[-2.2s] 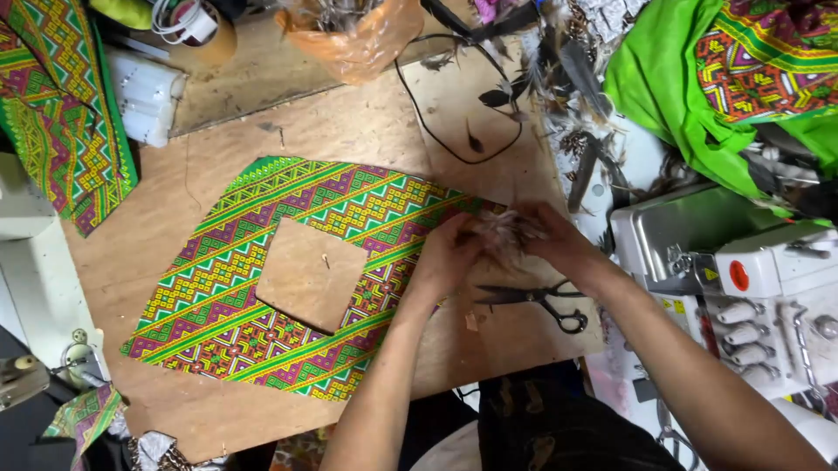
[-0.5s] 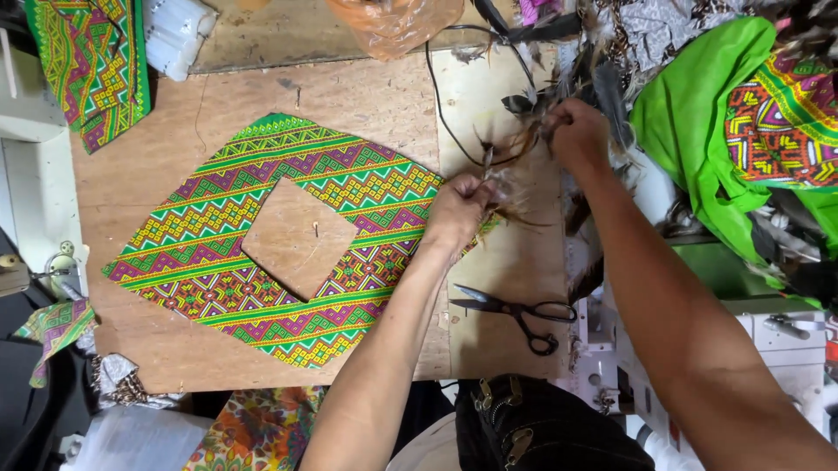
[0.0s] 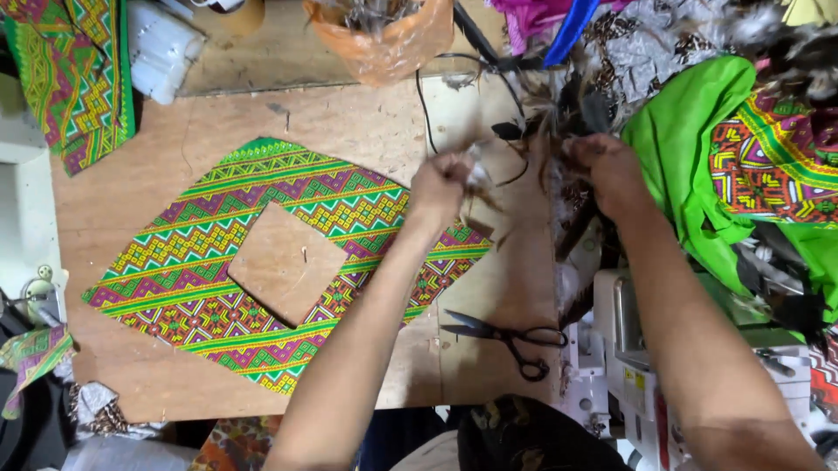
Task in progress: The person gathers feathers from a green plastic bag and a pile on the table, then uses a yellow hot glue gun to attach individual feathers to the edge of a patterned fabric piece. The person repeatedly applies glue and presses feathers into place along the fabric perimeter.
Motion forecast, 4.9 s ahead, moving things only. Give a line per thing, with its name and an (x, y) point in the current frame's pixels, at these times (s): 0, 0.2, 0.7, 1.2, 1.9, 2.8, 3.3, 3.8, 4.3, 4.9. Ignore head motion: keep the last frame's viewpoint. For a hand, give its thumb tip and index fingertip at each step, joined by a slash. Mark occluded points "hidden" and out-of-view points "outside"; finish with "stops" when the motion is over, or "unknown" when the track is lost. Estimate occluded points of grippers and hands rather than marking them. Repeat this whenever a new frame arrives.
small bunch of grey-brown feathers: (477, 177) (465, 165) (463, 161) (469, 171) (433, 190) (457, 192) (476, 198) (469, 181) (470, 137) hidden
left hand: (474, 164)/(479, 169) (465, 148)/(466, 145) (465, 150)/(458, 157) (484, 166)/(480, 175) (437, 176)/(438, 185) (464, 177)/(468, 190) (484, 197)/(483, 210) (476, 180)/(475, 189) (459, 125)/(451, 105) (480, 141)/(484, 128)
right hand: (576, 146)/(574, 140) (546, 165)/(548, 160) (473, 160)/(473, 154) (478, 167)/(482, 158) (549, 134)/(539, 106) (463, 214)/(460, 187) (489, 187)/(483, 189) (533, 166)/(532, 182) (638, 160)/(631, 168) (567, 166)/(551, 169)

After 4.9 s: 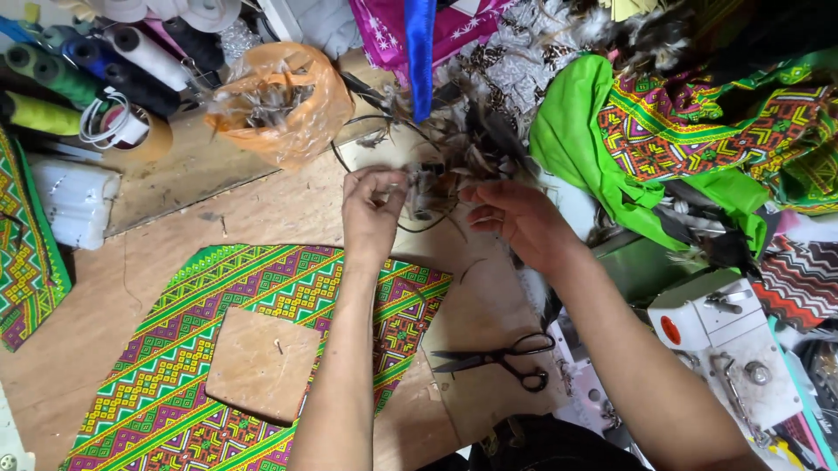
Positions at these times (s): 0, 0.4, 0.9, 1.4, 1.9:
left hand: (403, 189)/(402, 177) (385, 191)/(400, 198) (441, 230)/(427, 238) (403, 235)/(410, 235) (382, 440)/(402, 442)
right hand: (484, 187)/(473, 194) (465, 210)/(458, 218) (468, 232)/(466, 240) (473, 251)/(471, 252) (544, 274)/(513, 252)

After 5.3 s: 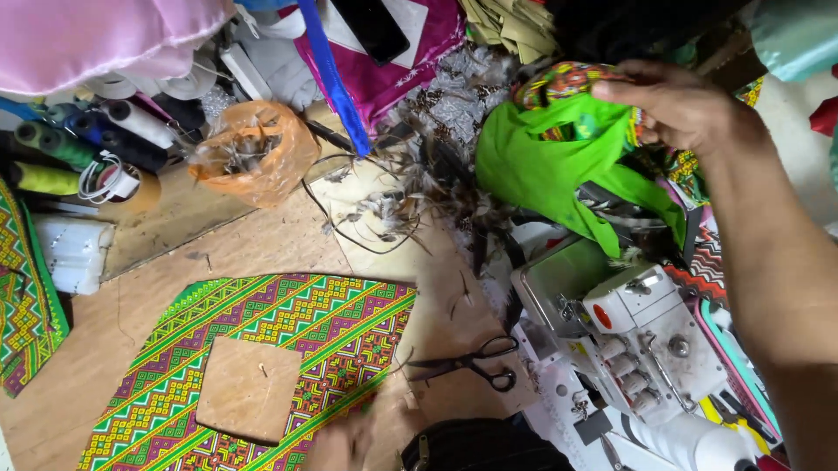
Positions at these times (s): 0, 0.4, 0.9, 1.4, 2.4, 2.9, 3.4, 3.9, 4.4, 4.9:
green plastic bag: (550, 164) (560, 185) (559, 174) (550, 183) (533, 186) (529, 160) (521, 173) (543, 166) (527, 160) (498, 174)
crumpled patterned fabric: (589, 102) (580, 112) (658, 135) (690, 114) stops
left hand: (375, 399)/(373, 411) (577, 175)/(544, 147) (495, 152)/(507, 131) (508, 171)/(504, 179) (493, 233)/(488, 219) (566, 226)/(572, 194) (521, 259)/(525, 262) (499, 260)/(502, 253) (475, 228)/(473, 229) (562, 167)/(577, 144)
right hand: (597, 91)/(610, 79) (568, 118)/(582, 99) (686, 164)/(690, 108) (571, 152)/(557, 143) (568, 160)/(583, 155) (562, 159)/(554, 144) (528, 184)/(527, 147) (588, 126)/(606, 125) (569, 140)/(576, 138) (577, 134)/(594, 125)

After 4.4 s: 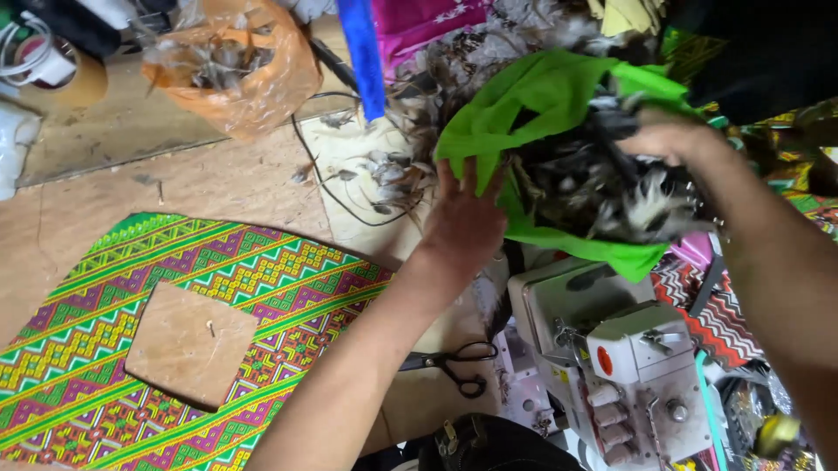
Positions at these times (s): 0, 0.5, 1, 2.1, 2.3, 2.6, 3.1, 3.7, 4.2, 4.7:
green plastic bag: (550, 150) (581, 134) (558, 163) (560, 153) (563, 161) (553, 150) (549, 149) (509, 179) (554, 241) (591, 222)
left hand: (486, 234)/(482, 232) (612, 191)/(638, 168) (569, 210)/(588, 194) (621, 194)/(630, 190) (609, 205)/(620, 199) (545, 210)/(555, 189) (597, 218)/(619, 203) (436, 185)/(440, 185) (595, 255)/(601, 264) (600, 276)/(603, 261)
right hand: (613, 147)/(619, 146) (644, 155)/(665, 148) (667, 145)/(672, 135) (655, 161)/(661, 145) (681, 160)/(681, 149) (687, 169)/(671, 148) (670, 160)/(678, 142) (618, 244)/(652, 258) unknown

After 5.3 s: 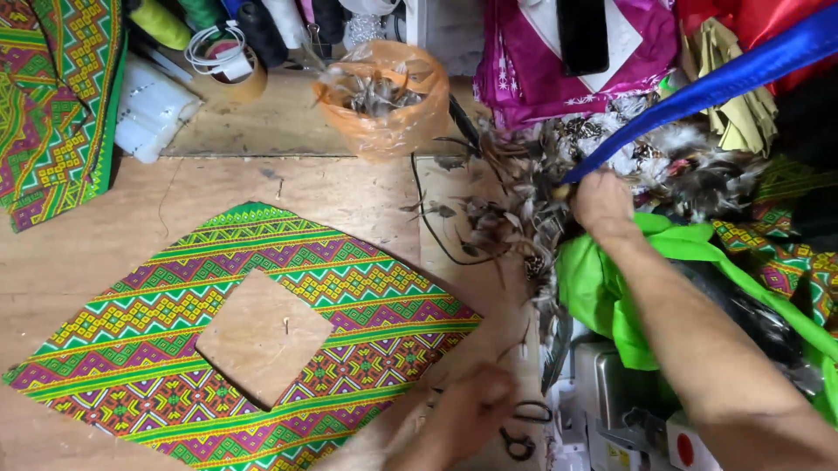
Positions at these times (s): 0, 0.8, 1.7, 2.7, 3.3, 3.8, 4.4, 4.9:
large bundle of tan feathers: (563, 194) (583, 226) (589, 149) (462, 133) stops
orange plastic bag of feathers: (384, 99) (384, 99) (384, 99) (384, 99) (384, 99) (384, 99) (384, 99) (399, 84)
left hand: (512, 398)/(513, 392) (404, 418)/(409, 417) (384, 418)/(389, 418) (407, 415)/(399, 417) (399, 413)/(399, 404) (390, 415)/(391, 409) (268, 354)/(270, 346) (321, 314)/(322, 307)
right hand: (580, 193)/(594, 186) (611, 239)/(608, 207) (621, 109)/(609, 110) (491, 136)/(480, 116) (566, 155)/(582, 135) (521, 232)/(523, 231) (475, 282)/(476, 283) (435, 113)/(440, 118)

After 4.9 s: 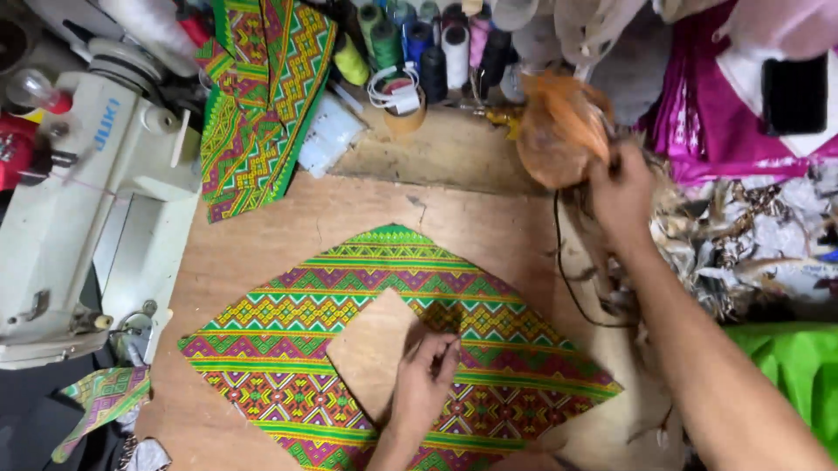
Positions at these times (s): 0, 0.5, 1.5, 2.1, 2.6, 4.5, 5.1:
orange plastic bag of feathers: (563, 131) (531, 238) (562, 131) (545, 156) stops
yellow hot glue gun: (508, 122) (508, 122) (409, 219) (377, 229) (400, 283) (636, 365) (588, 400)
left hand: (456, 349)/(457, 342) (502, 137)/(498, 144) (432, 251)/(420, 274) (408, 265)/(403, 276) (432, 324)/(418, 339) (463, 155)/(461, 161) (391, 287)/(395, 287)
right hand: (600, 162)/(606, 168) (554, 297)/(562, 287) (592, 181)/(606, 120) (643, 286)/(643, 278) (607, 320)/(612, 323) (614, 384)/(624, 382) (548, 405)/(560, 396)

